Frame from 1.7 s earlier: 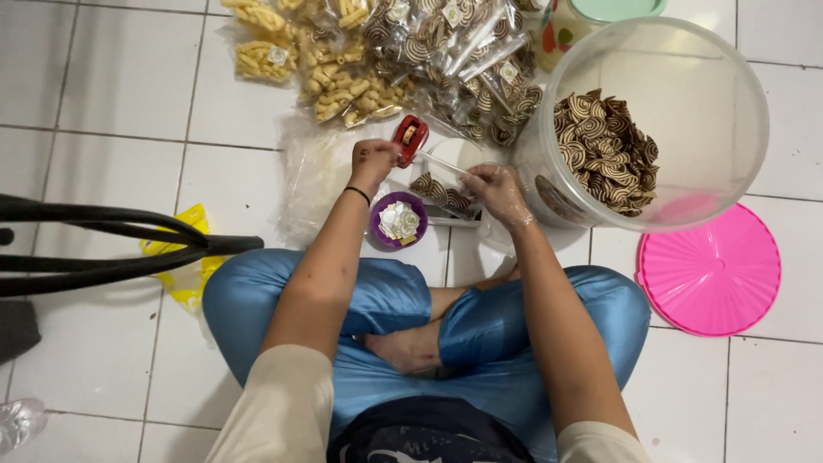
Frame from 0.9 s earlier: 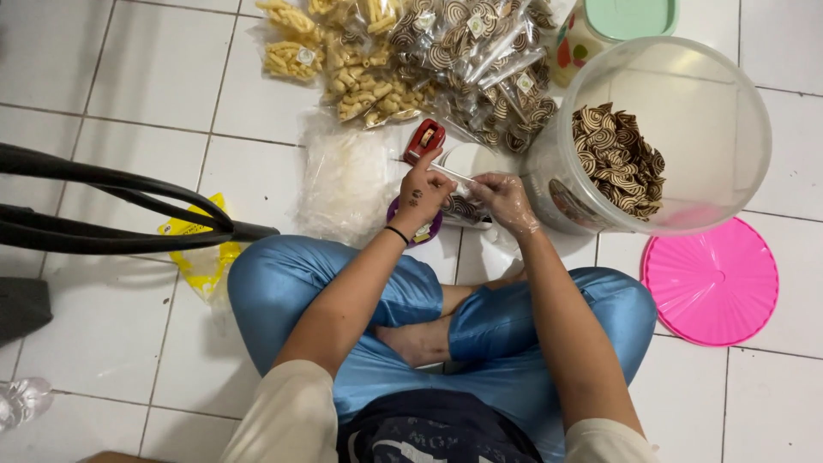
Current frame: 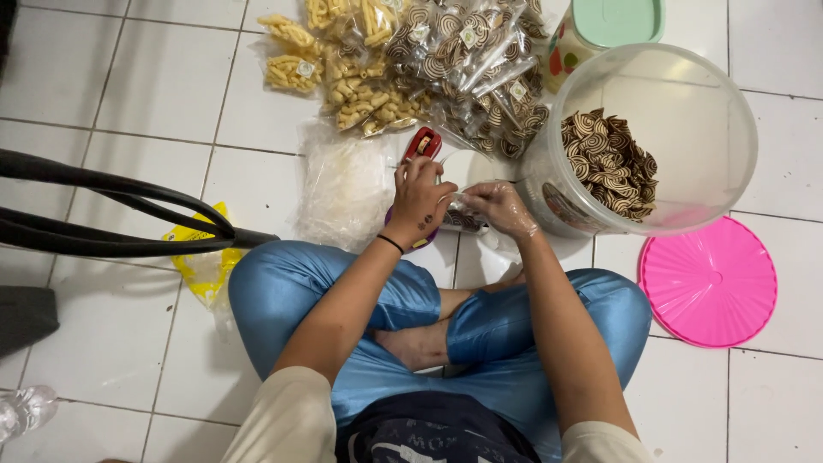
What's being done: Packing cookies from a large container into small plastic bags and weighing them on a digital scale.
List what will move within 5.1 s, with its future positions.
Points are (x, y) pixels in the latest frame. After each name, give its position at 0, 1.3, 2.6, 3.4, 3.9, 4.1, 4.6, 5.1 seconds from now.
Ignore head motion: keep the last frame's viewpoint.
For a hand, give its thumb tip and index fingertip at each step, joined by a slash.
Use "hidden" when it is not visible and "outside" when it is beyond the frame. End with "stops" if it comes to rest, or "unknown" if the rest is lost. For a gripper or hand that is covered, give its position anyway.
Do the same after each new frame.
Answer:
clear plastic bag of spiral cookies with folded top: (462, 215) (450, 220) (477, 75) (485, 61) (489, 57) (489, 57) (489, 57) hidden
small clear plastic bag: hidden hidden hidden hidden (354, 193) (354, 187) (342, 189) (380, 177)
left hand: (451, 195)/(452, 193) (436, 194)/(442, 200) (416, 149)/(417, 138) (394, 120)/(397, 114) (332, 121)/(340, 124) (331, 128)/(336, 129) (332, 140)/(319, 148) (374, 148)/(371, 145)
right hand: (463, 202)/(462, 198) (473, 207)/(470, 201) (486, 34)/(478, 40) (473, 69)/(467, 78) (356, 197)/(350, 183) (357, 189)/(357, 192) (347, 167)/(351, 169) (383, 165)/(383, 161)

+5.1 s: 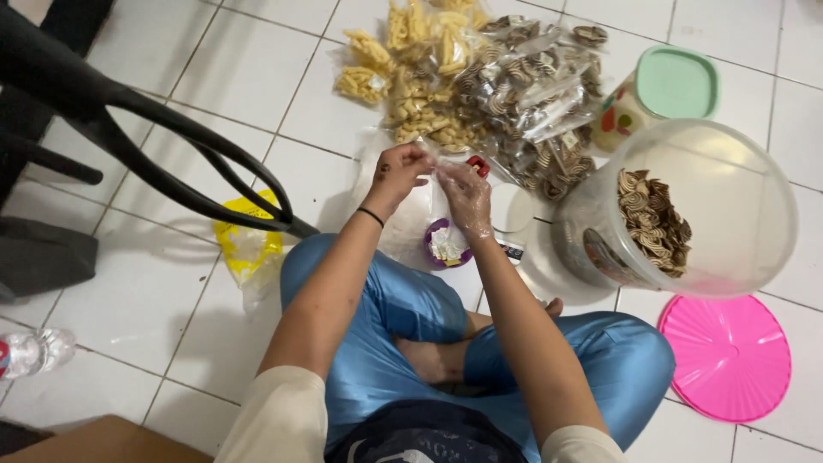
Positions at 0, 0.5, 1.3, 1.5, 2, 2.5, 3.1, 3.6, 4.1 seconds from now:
small clear plastic bag: (431, 186) (477, 212) (521, 239) (519, 238) (509, 244) (524, 241) (507, 237) (485, 232) (481, 230)
left hand: (431, 159)/(428, 157) (456, 182)/(447, 197) (507, 225)/(496, 233) (504, 220)/(497, 226) (506, 232)/(505, 232) (520, 241)/(527, 240) (531, 253)/(518, 241) (475, 215)/(469, 215) (472, 213)/(475, 215)
right hand: (438, 175)/(438, 171) (489, 189)/(489, 188) (543, 234)/(542, 226) (534, 233)/(542, 225) (515, 230)/(508, 222) (525, 221)/(516, 219) (530, 211)/(504, 201) (502, 229)/(489, 214) (503, 215)/(493, 204)

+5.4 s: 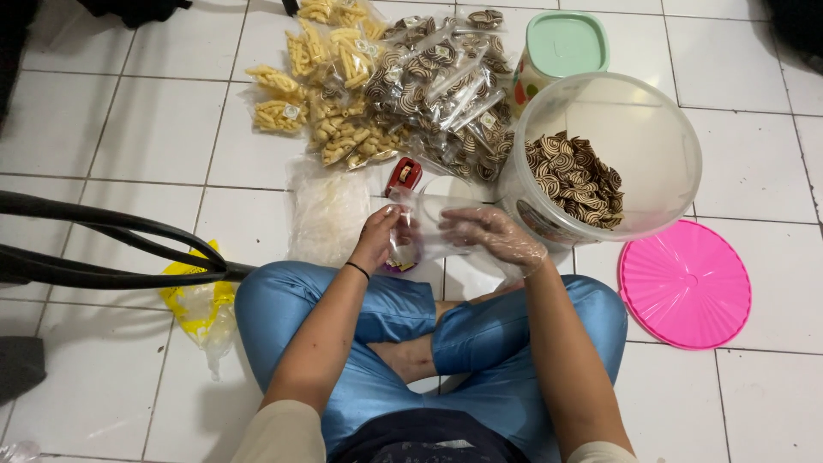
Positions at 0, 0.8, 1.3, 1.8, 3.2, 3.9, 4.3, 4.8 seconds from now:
large clear tub of spiral cookies: (599, 161) (599, 161) (599, 161) (589, 171) (574, 203) (569, 195) stops
handful of brown spiral cookies: hidden hidden hidden hidden hidden (535, 199) (462, 218) (424, 220)
left hand: (398, 207)/(407, 209) (406, 212)/(418, 215) (411, 220)/(416, 215) (404, 214)/(406, 208) stops
right hand: (459, 226)/(443, 210) (454, 255)/(446, 230) (476, 215)/(471, 211) (516, 221)/(528, 201) (510, 247)/(510, 231) (534, 208)/(531, 195) (469, 226)/(466, 219) (449, 227)/(430, 207)

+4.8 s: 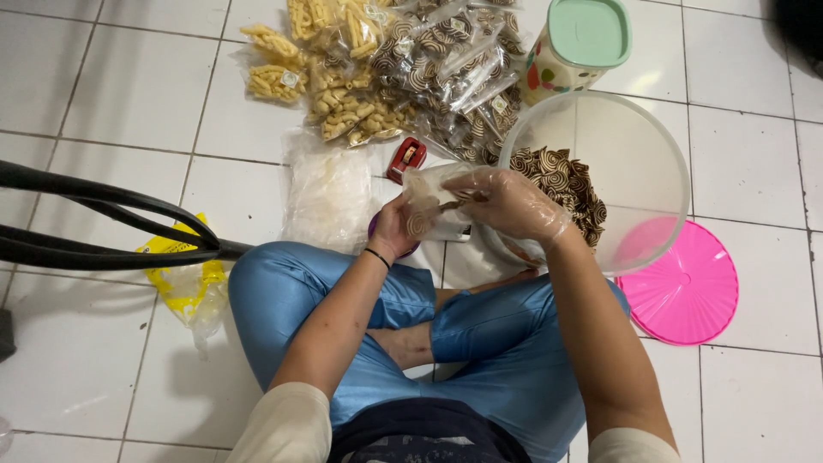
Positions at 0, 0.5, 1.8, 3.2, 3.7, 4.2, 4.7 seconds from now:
handful of brown spiral cookies: hidden hidden hidden (557, 162) (470, 204) (462, 197) hidden
right hand: (466, 215)/(447, 192) (466, 190)/(460, 172) (511, 231)/(516, 221) (552, 166)/(553, 159) (457, 211)/(462, 199) (448, 218)/(451, 191) (492, 181)/(485, 160)

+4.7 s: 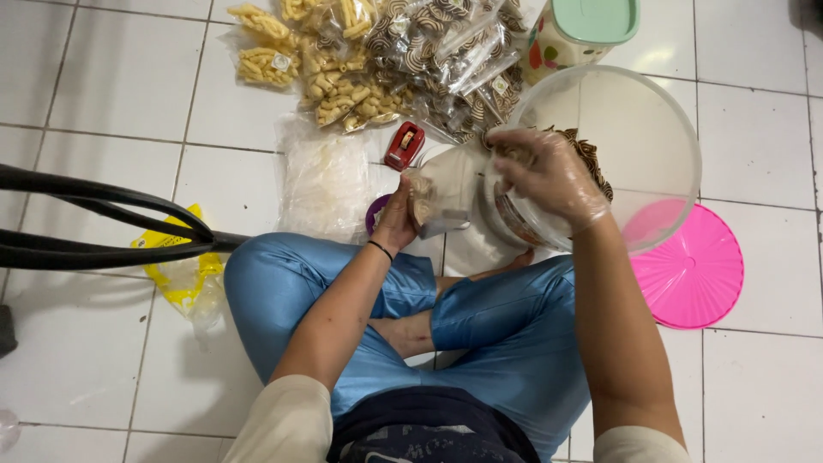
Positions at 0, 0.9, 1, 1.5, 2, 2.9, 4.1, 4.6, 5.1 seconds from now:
small clear plastic bag: (446, 192) (435, 183) (433, 182) (431, 160) (460, 156) (451, 161) (442, 157) (425, 168) (429, 178)
left hand: (402, 175)/(429, 177) (408, 171)/(414, 178) (412, 172)/(415, 178) (391, 163)/(405, 136) (409, 186)/(401, 181) (403, 183)/(400, 185) (408, 176)/(408, 192) (395, 164)/(402, 168) (405, 166)/(407, 173)
right hand: (496, 165)/(489, 142) (540, 167)/(544, 155) (537, 142)/(536, 151) (439, 177)/(437, 173) (474, 152)/(473, 153) (479, 165)/(492, 148) (461, 152)/(463, 155) (472, 165)/(490, 154) (520, 145)/(541, 114)

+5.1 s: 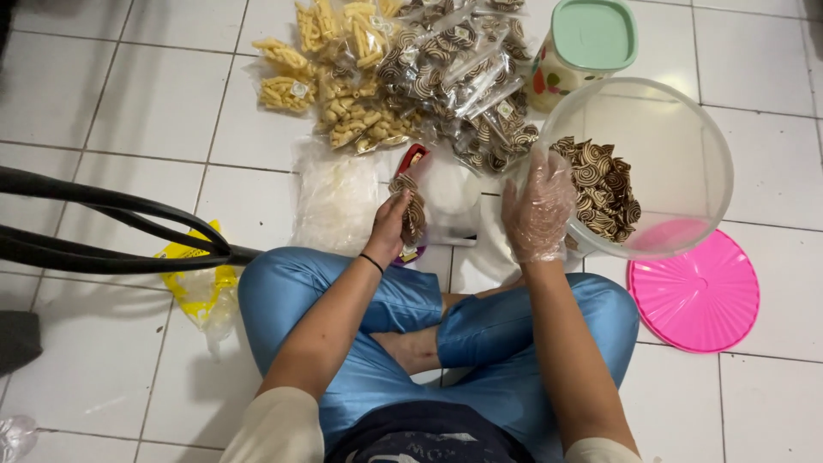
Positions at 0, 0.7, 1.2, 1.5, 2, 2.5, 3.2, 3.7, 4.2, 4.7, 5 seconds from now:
small clear plastic bag: (433, 202) (436, 203) (439, 215) (444, 220) (448, 222) (463, 219) (559, 199) (577, 198) (584, 199) (587, 197) (590, 195)
left hand: (409, 191)/(412, 198) (399, 188)/(409, 191) (412, 191)/(418, 191) (417, 200)/(426, 210) (414, 201)/(422, 200) (434, 196)/(442, 191) (523, 161)/(526, 161) (539, 163)/(545, 170) (560, 165)/(551, 181) (555, 174)/(554, 165) (566, 176)/(556, 177)
right hand: (515, 170)/(533, 141) (477, 193)/(481, 190) (467, 221)/(449, 213) (441, 229)/(441, 222) (436, 230)/(440, 217) (443, 231)/(450, 216) (572, 186)/(562, 175) (578, 211)/(579, 182) (575, 209)/(583, 191) (583, 191)/(587, 182) (585, 193)/(587, 173)

